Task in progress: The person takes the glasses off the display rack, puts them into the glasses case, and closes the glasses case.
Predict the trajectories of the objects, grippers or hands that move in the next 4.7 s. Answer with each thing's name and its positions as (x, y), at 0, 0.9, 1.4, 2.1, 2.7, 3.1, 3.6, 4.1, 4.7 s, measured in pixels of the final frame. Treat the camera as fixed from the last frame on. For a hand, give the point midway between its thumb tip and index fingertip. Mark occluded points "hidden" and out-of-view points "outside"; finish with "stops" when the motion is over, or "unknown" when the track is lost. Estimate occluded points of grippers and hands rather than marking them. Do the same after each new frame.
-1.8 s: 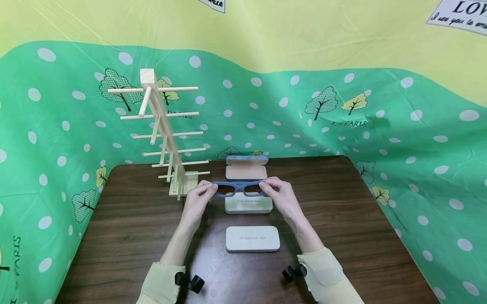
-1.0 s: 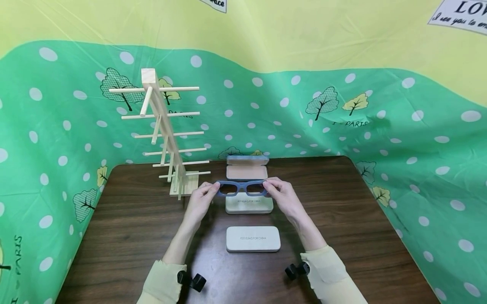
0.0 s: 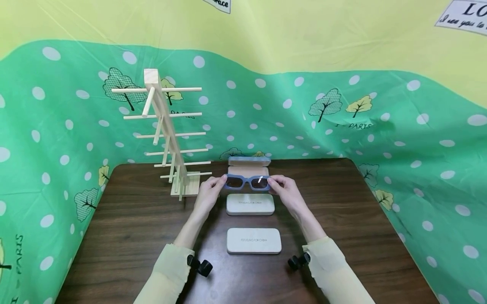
left hand: (234, 180) (234, 173) (235, 171) stops
right hand: (275, 180) (276, 175) (275, 172) stops

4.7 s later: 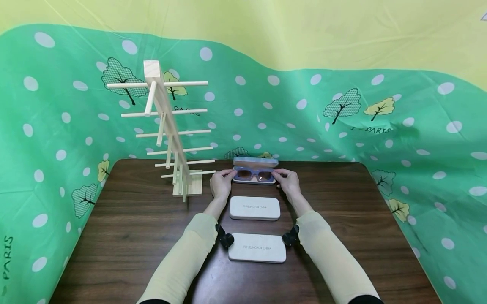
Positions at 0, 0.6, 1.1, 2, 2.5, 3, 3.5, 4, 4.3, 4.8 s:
left hand: (243, 170) (241, 169) (241, 169) (240, 165) (240, 161) stops
right hand: (280, 172) (281, 173) (280, 173) (284, 171) (286, 163) (283, 163) stops

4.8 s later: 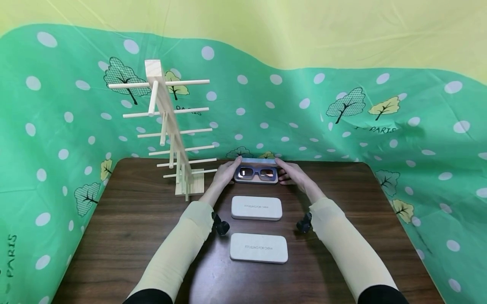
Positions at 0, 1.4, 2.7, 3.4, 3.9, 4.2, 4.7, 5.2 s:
left hand: (245, 159) (246, 162) (245, 164) (245, 166) (244, 170) stops
right hand: (284, 164) (284, 167) (284, 167) (284, 168) (283, 173) stops

